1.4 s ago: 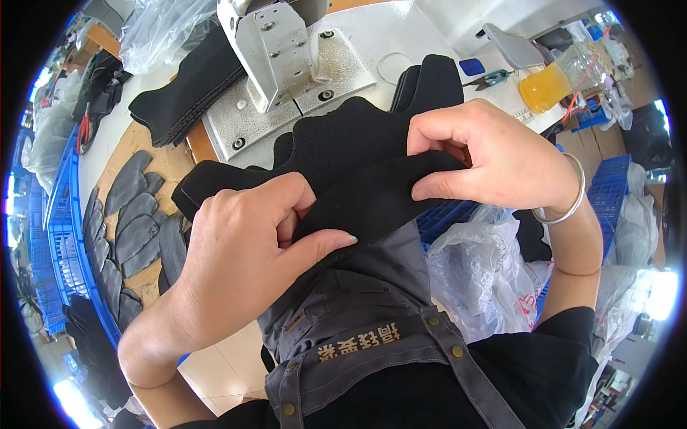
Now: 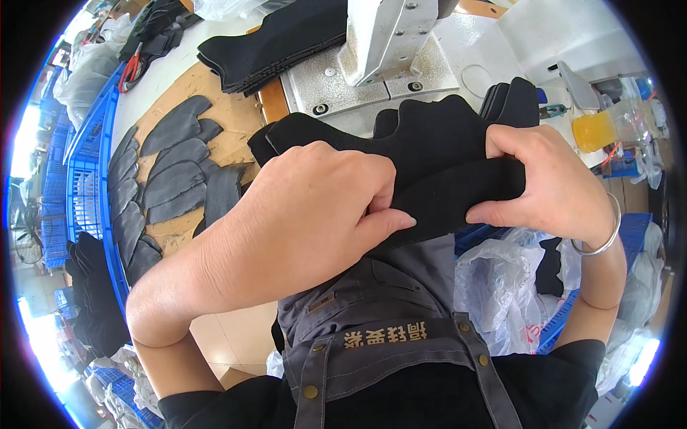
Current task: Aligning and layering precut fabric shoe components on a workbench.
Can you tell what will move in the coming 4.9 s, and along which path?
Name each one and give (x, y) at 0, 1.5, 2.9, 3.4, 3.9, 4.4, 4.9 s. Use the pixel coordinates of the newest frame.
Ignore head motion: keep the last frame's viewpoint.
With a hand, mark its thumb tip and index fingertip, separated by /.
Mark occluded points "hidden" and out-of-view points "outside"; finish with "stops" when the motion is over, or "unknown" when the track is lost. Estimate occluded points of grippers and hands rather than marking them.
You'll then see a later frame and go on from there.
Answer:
black half-oval fabric piece: (440, 199) (475, 186) (166, 37) hidden hidden hidden hidden
large black notched shoe panel: (419, 145) (419, 145) (228, 26) (308, 21) (283, 36) stops
black half-oval fabric piece: (221, 195) (221, 195) (221, 195) (221, 195) (231, 225) (95, 384) (442, 191)
left hand: (398, 219)/(359, 212) (440, 246)/(462, 201) (127, 149)/(109, 87) (288, 46)/(285, 22) (232, 165)/(212, 181) (122, 238)/(147, 200) (397, 222)/(419, 148)
right hand: (484, 215)/(516, 167) (513, 185)/(530, 185) (560, 222)/(594, 189) (512, 216)/(514, 205) (486, 228)/(486, 214) (447, 194)/(369, 132) (467, 202)/(459, 175)

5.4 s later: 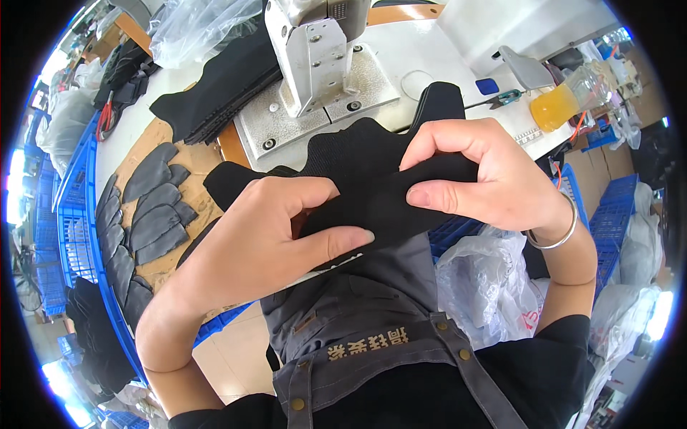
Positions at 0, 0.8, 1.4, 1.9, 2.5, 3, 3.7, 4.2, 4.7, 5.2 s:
black half-oval fabric piece: (381, 206) (369, 210) (366, 209) (351, 215) (357, 214) (396, 198) (379, 204) (376, 210) (135, 74) hidden
large black notched shoe panel: (354, 161) (354, 161) (354, 161) (354, 161) (354, 161) (354, 161) (354, 161) (359, 176) (143, 60) (224, 79)
left hand: (357, 240)/(321, 231) (359, 243)/(295, 229) (359, 240)/(303, 226) (324, 240)/(279, 237) (313, 238)/(296, 202) (389, 276)/(389, 213) (383, 270)/(386, 208) (350, 264)/(320, 180) (107, 155)/(96, 117) (173, 139)/(167, 128)
right hand: (411, 208)/(409, 173) (398, 222)/(400, 176) (398, 225)/(397, 177) (403, 224)/(400, 174) (402, 225)/(400, 175) (435, 186)/(459, 183) (421, 238)/(397, 170) (450, 189)/(443, 137) (474, 194)/(456, 169) (453, 215)/(440, 200)

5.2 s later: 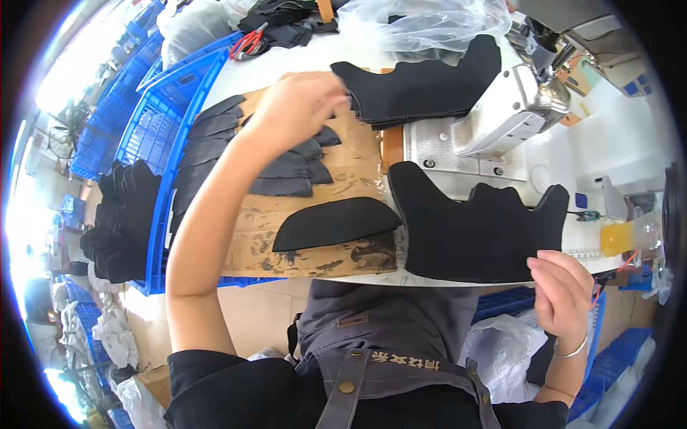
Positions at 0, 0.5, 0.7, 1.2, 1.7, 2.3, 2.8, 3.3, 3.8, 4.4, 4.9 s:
black half-oval fabric piece: (292, 169) (292, 169) (281, 164) (280, 166) (281, 168) (289, 175) (309, 154) (489, 178) (506, 254) (495, 255) (496, 255)
black half-oval fabric piece: hidden hidden hidden hidden hidden hidden (252, 182) (282, 178) stops
left hand: (342, 106)/(338, 92) (298, 182)/(298, 159) (291, 157)/(289, 137) (243, 165)/(228, 166) (275, 155)/(266, 163) (288, 206)/(274, 160) (231, 182)/(221, 193) (256, 201)/(249, 180) (471, 269)/(438, 256) (463, 263)/(437, 240) (466, 270)/(440, 247)
right hand: (536, 284)/(535, 269) (533, 286)/(529, 269) (529, 286)/(524, 268) (494, 276)/(482, 264) (324, 194)/(342, 199) (298, 168)/(302, 173) (339, 161)/(338, 152) (535, 182)/(535, 160) (537, 256)/(535, 238) (514, 275)/(534, 258) (515, 274)/(532, 256)

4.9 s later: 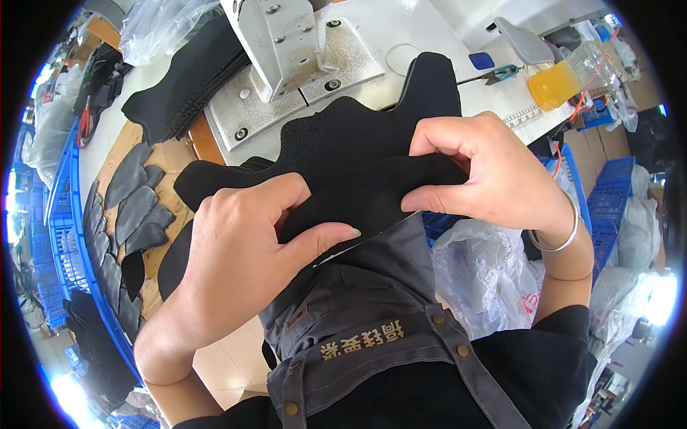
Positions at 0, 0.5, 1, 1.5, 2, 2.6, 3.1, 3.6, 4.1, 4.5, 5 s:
black half-oval fabric piece: (367, 195) (367, 196) (349, 203) (352, 201) (384, 183) (384, 184) (366, 199) (363, 199) (115, 44) hidden hidden
large black notched shoe panel: (335, 145) (335, 145) (335, 145) (335, 145) (335, 145) (335, 145) (335, 145) (344, 165) (127, 29) (201, 52) (186, 72)
left hand: (337, 233)/(275, 234) (339, 231)/(279, 228) (310, 240)/(262, 237) (313, 233)/(262, 235) (378, 275)/(361, 200) (356, 253)/(386, 207) (362, 248)/(376, 201) (345, 259)/(307, 163) (88, 119)/(80, 91) (208, 107)/(185, 63) (131, 271)/(117, 263)
right hand: (412, 205)/(430, 166) (409, 208)/(424, 164) (398, 216)/(422, 163) (403, 210)/(417, 149) (416, 195)/(445, 164) (432, 174)/(463, 168) (413, 245)/(366, 168) (451, 155)/(447, 120) (452, 189)/(450, 169) (440, 202)/(436, 188) (419, 212)/(412, 195)

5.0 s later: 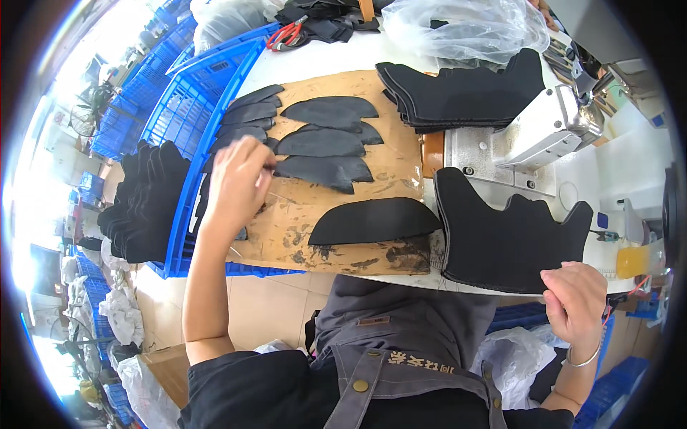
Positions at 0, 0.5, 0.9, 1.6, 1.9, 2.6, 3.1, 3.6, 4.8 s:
black half-oval fabric piece: (306, 172) (476, 224) (506, 247) (522, 260) (522, 263) (519, 268) (516, 262) stops
left hand: (275, 181)/(268, 164) (471, 247)/(489, 236) (482, 267)/(515, 190) (503, 275)/(471, 253) (501, 278)/(470, 246) (501, 282)/(467, 254) (493, 271)/(468, 245) (487, 273)/(463, 254) (484, 272)/(465, 253)
right hand: (545, 291)/(549, 279) (515, 216)/(477, 228) (549, 217)/(505, 246) (544, 279)/(555, 270) (538, 287)/(553, 271) (535, 288)/(556, 276) (526, 287)/(549, 267) (528, 292)/(560, 267) (530, 287)/(559, 267)

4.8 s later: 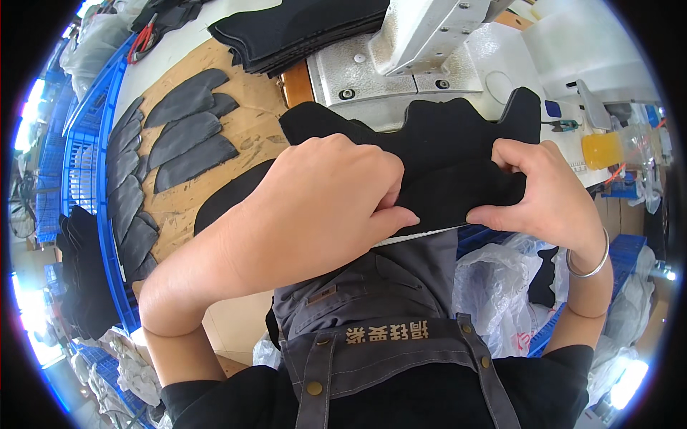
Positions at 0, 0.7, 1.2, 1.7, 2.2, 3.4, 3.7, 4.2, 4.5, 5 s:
black half-oval fabric piece: (445, 195) (469, 184) (473, 188) (475, 186) (475, 188) (273, 82) outside hidden hidden hidden
large black notched shoe panel: (438, 145) (438, 145) (438, 145) (438, 145) (438, 145) (292, 70) outside (316, 9) stops
right hand: (481, 215)/(515, 180) (487, 199)/(514, 182) (509, 181)/(527, 189) (509, 176)/(530, 186) (509, 183)/(530, 185) (529, 198)/(548, 160) (496, 197)/(496, 180) (521, 201)/(517, 187) (511, 208)/(505, 194) (223, 155)/(196, 111)

